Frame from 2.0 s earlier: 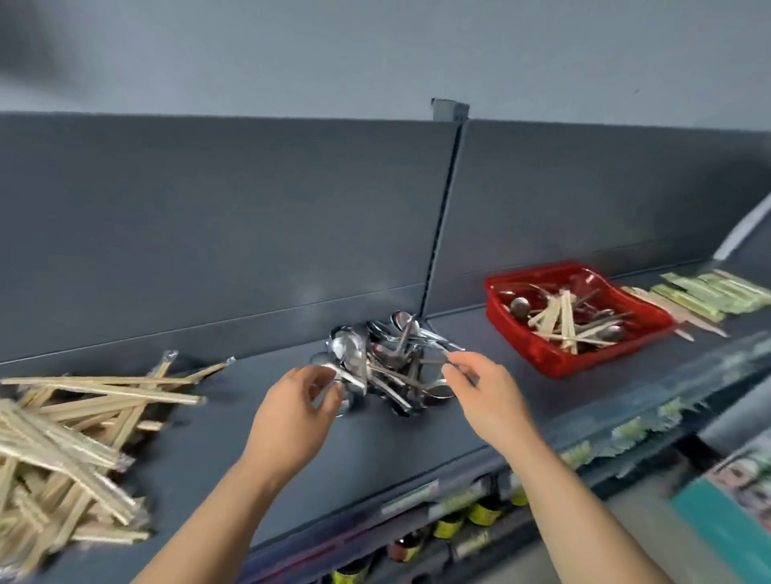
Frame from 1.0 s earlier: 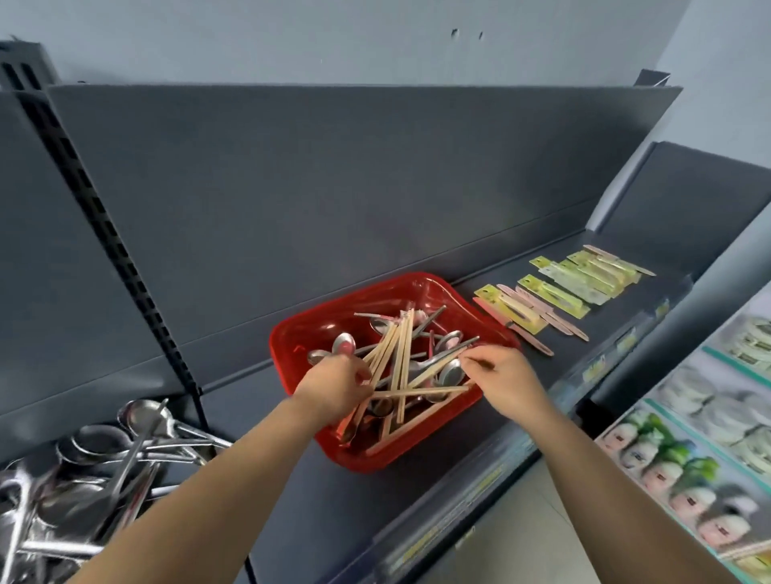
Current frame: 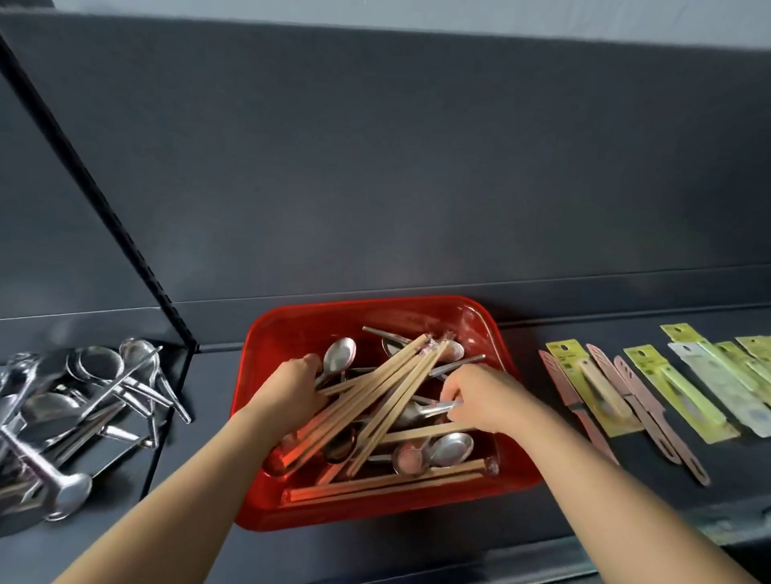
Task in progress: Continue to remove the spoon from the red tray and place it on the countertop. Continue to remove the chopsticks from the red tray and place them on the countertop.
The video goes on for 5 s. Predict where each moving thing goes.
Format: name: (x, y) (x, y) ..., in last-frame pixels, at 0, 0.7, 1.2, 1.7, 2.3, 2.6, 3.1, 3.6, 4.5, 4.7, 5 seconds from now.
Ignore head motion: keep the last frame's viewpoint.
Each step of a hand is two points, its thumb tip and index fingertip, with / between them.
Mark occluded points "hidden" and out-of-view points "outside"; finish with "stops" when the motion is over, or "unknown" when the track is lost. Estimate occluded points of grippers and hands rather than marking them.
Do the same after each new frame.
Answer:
bunch of metal spoons: (330, 366) (345, 336) (382, 308) (387, 322) (359, 373) (357, 370) (302, 319) outside hidden hidden hidden
bunch of metal spoons: (424, 411) (453, 368) (511, 320) (497, 319) (431, 421) (427, 424) (396, 324) (116, 359) (101, 383) stops
left hand: (325, 389)/(318, 377) (346, 346)/(333, 355) (381, 318)/(367, 324) (378, 341)/(366, 348) (357, 388)/(352, 400) (345, 405)/(353, 413) (303, 340)/(308, 360) (3, 402)/(13, 422) (51, 373)/(59, 348) (171, 360)/(176, 341) (350, 397)/(348, 372)
right hand: (451, 410)/(438, 403) (481, 355)/(465, 359) (529, 313)/(545, 335) (536, 343)/(528, 354) (451, 428)/(487, 429) (462, 436)/(484, 435) (412, 344)/(442, 362) (145, 380)/(167, 390) (140, 370)/(162, 351) (293, 359)/(304, 340) (428, 404)/(427, 388)

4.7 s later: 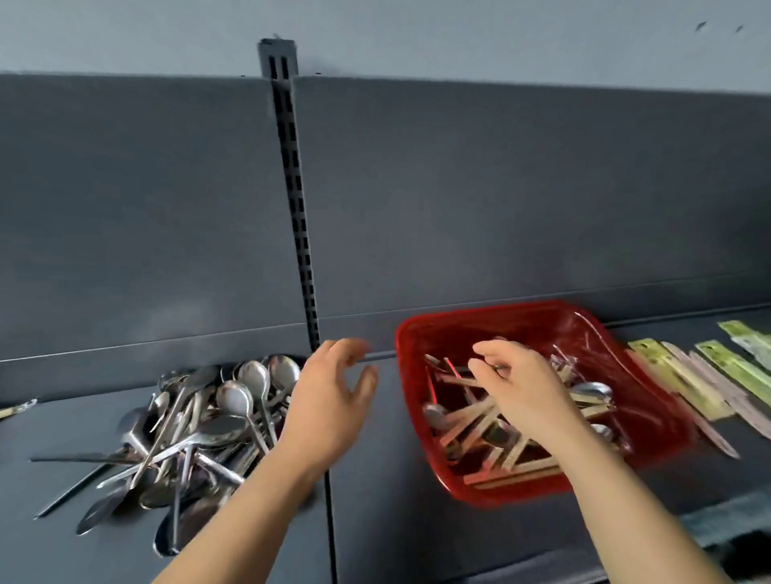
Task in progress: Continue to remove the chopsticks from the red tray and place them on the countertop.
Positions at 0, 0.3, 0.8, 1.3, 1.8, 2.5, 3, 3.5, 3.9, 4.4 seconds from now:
bunch of wrapped chopsticks: (479, 415) (479, 415) (502, 393) (484, 375) (493, 356) (473, 289) (291, 378) outside outside outside
small bunch of wrapped chopsticks: (516, 443) (516, 443) (535, 419) (523, 427) (549, 419) (550, 325) (387, 367) outside outside outside
left hand: (372, 367)/(371, 350) (509, 396)/(495, 374) (487, 388)/(476, 389) (477, 381)/(472, 392) (513, 370)/(484, 381) (481, 303)/(464, 322) (319, 384)/(309, 408) outside outside outside
right hand: (471, 362)/(467, 346) (570, 399)/(561, 386) (570, 376)/(554, 350) (547, 405)/(518, 383) (571, 411)/(558, 407) (556, 336)/(555, 335) (401, 380)/(394, 380) outside outside outside

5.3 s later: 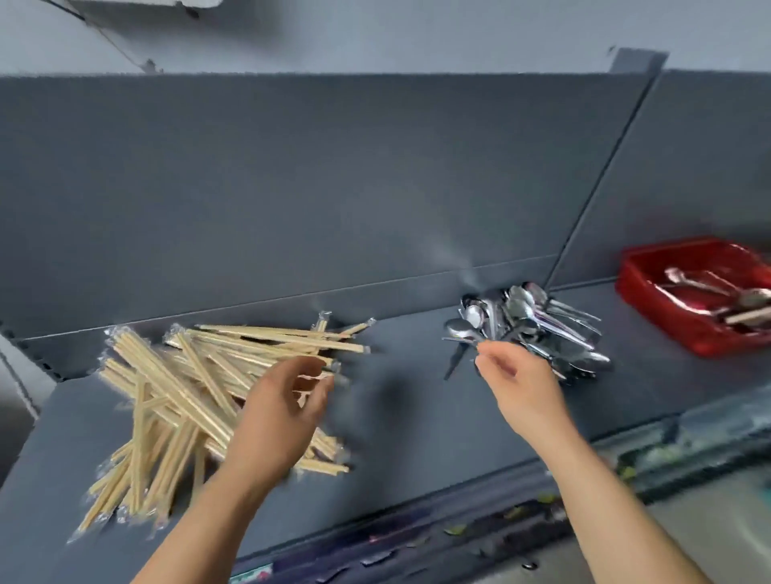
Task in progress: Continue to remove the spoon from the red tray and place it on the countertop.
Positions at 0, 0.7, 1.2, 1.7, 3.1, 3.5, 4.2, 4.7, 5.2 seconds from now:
bunch of metal spoons: (710, 302) (710, 302) (710, 302) (710, 302) (705, 295) (705, 305) (706, 311) (717, 244) (587, 273)
bunch of metal spoons: (697, 282) (697, 282) (697, 282) (705, 282) (662, 296) (700, 275) (744, 275) (737, 227) (619, 258)
left hand: (330, 378)/(327, 368) (750, 339)/(748, 334) (711, 282)/(702, 280) (664, 295)/(657, 291) (674, 252)/(685, 263) (695, 258)/(706, 271) (715, 311)/(715, 315) (701, 236)/(709, 252) (556, 258)/(574, 276)
right hand: (480, 360)/(474, 348) outside outside (756, 286)/(744, 279) (694, 303)/(703, 304) (725, 280)/(734, 282) (763, 277)/outside (751, 224)/(764, 244) (635, 252)/(642, 264)

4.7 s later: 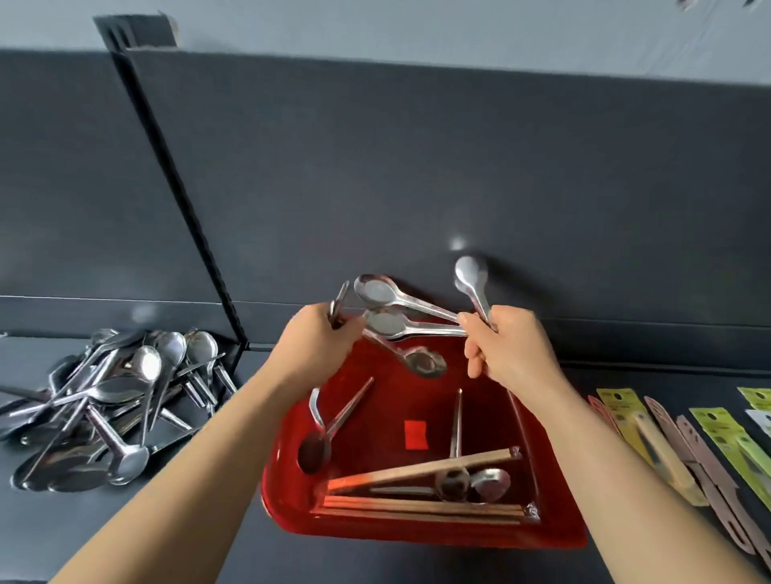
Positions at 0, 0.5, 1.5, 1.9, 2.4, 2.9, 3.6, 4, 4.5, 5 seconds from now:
bunch of metal spoons: (367, 334) (112, 335) (99, 428) hidden hidden hidden hidden hidden hidden hidden
bunch of metal spoons: (436, 313) (208, 324) (156, 366) hidden hidden hidden hidden hidden hidden hidden
pair of metal spoons: (331, 431) (331, 431) (331, 431) (331, 431) (328, 432) (373, 436) (404, 450) (385, 417) (159, 338) (91, 375)
metal spoon: (455, 458) (455, 458) (455, 458) (453, 454) (451, 449) (486, 383) (489, 445) (486, 387) (281, 329) (172, 390)
two wrapped chopstick pairs: (422, 468) (422, 468) (422, 468) (422, 468) (422, 468) (411, 456) (384, 434) stops
left hand: (358, 317)/(338, 344) (87, 307)/(91, 336) (90, 335)/(69, 307) (270, 338)/(277, 325) (363, 405)/(363, 384) (429, 455)/(414, 428) (408, 492)/(409, 468) (416, 434)/(406, 417) (151, 284)/(148, 307) (104, 331)/(96, 350)
right hand: (461, 314)/(466, 351) (239, 321)/(236, 340) (179, 359)/(201, 350) (362, 366)/(370, 354) (434, 428)/(445, 429) (485, 355)/(482, 359) (475, 408)/(469, 409) (479, 350)/(474, 351) (289, 291)/(288, 303) (187, 362)/(200, 364)

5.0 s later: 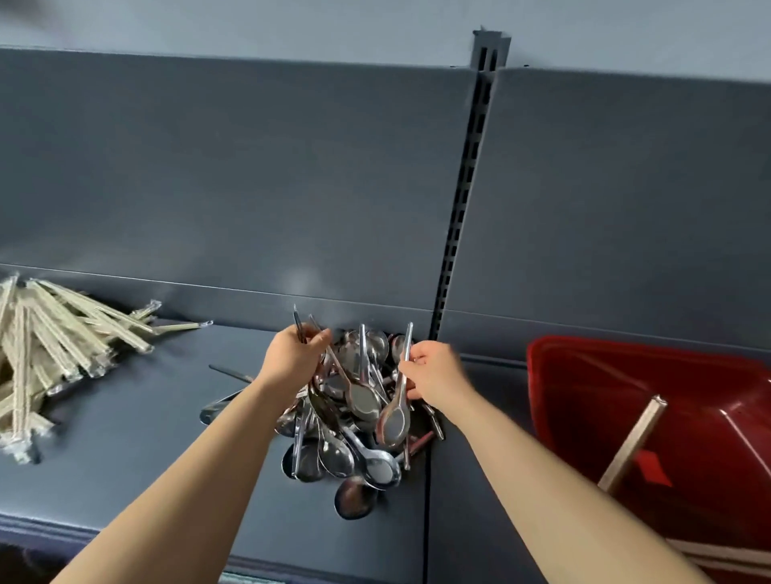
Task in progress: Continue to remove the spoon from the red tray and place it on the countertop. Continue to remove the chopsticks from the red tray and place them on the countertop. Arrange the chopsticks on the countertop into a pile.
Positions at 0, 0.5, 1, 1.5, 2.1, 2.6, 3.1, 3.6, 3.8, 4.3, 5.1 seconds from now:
pair of metal spoons: (328, 373) (350, 399) hidden hidden hidden hidden hidden hidden hidden hidden hidden
two wrapped chopstick pairs: (624, 458) (624, 458) (624, 458) (618, 470) (632, 443) (617, 440) (621, 371) (260, 388) outside outside outside
wrapped chopstick pair: (729, 554) (729, 554) (729, 554) (729, 554) (724, 504) (695, 444) (712, 357) (382, 324) (176, 352) (29, 348) (50, 324)
left hand: (329, 331)/(325, 349) (343, 322)/(299, 282) (612, 393)/(600, 370) (610, 480)/(611, 463) (647, 454)/(633, 455) (621, 464)/(617, 438) (642, 377)/(628, 380) (293, 380)/(284, 385) (33, 436)/(37, 440) outside outside
right hand: (405, 368)/(411, 370) (417, 359)/(422, 342) (667, 410)/(661, 389) (751, 563)/(720, 525) (725, 515)/(738, 518) (735, 477)/(711, 463) (732, 400)/(726, 383) (411, 355)/(406, 351) (216, 386)/(204, 381) (43, 365)/(42, 374) (57, 315)/(69, 303)

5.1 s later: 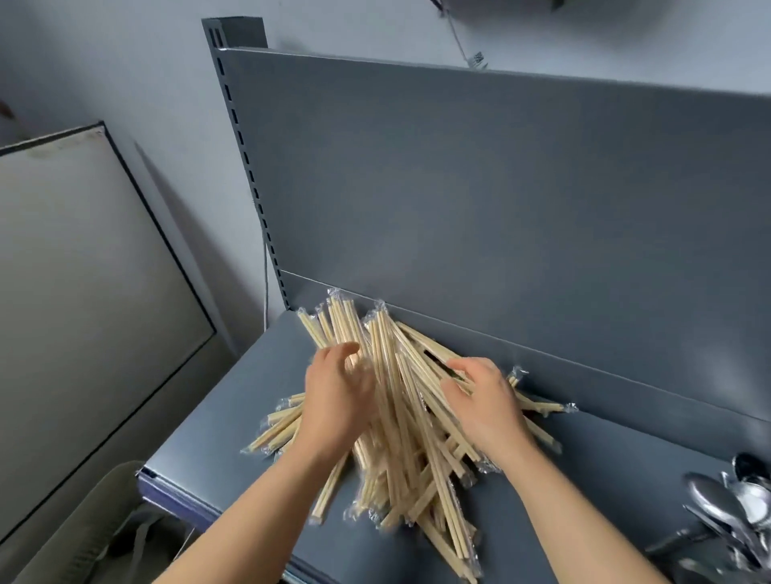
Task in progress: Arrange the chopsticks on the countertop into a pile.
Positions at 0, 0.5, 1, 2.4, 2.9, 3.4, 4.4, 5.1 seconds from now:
large bundle of wrapped chopsticks: (392, 397) (377, 395) (388, 402) (554, 387) (570, 427) (563, 437) (500, 380) (254, 392)
left hand: (366, 363)/(352, 341) (366, 383)/(336, 331) (387, 381)/(372, 370) (578, 391)/(584, 381) (607, 417)/(604, 396) (621, 410)/(612, 396) (530, 320)/(516, 339) (324, 356)/(304, 356)
right hand: (447, 379)/(445, 361) (389, 402)/(422, 368) (399, 399)/(415, 414) (564, 416)/(561, 419) (576, 452)/(577, 452) (559, 459)/(574, 481) (516, 439)/(511, 412) (374, 416)/(395, 406)

